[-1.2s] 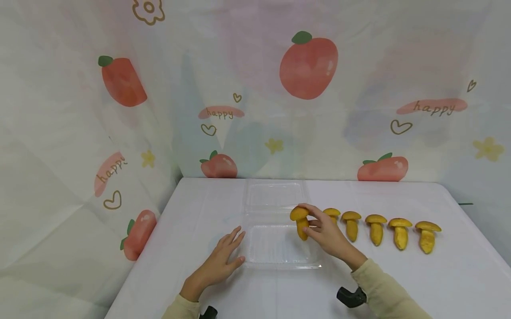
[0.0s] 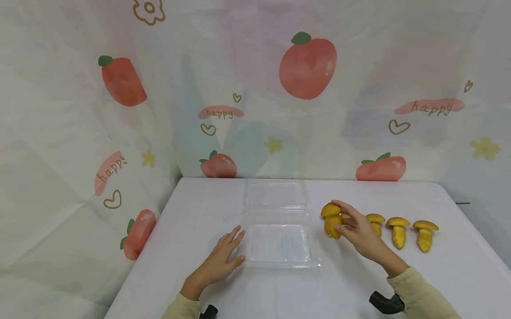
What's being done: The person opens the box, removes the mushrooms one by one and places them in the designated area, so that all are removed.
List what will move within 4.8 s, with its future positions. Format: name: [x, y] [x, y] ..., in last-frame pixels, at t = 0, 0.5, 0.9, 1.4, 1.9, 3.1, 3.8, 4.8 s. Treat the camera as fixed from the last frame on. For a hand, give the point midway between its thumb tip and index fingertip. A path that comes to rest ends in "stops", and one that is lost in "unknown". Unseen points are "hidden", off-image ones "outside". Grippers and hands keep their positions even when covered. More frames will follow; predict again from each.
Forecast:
large yellow mushroom: [333, 219] [347, 222] [357, 224] [373, 227] [389, 227] [416, 225] [436, 228] [455, 239]
right hand: [339, 214] [354, 216] [364, 217] [380, 219] [397, 220] [424, 216] [447, 217] [468, 231]

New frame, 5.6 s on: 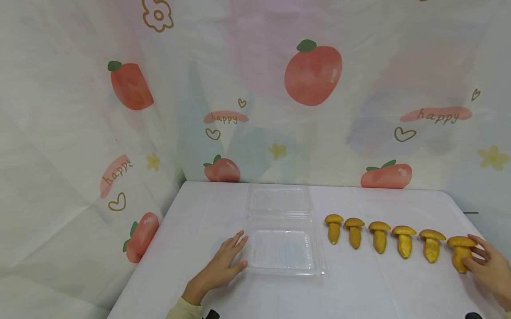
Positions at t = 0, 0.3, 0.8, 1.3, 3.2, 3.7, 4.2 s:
right hand: [476, 247] [476, 247] [475, 247] [474, 247] [465, 241] [449, 238] unknown

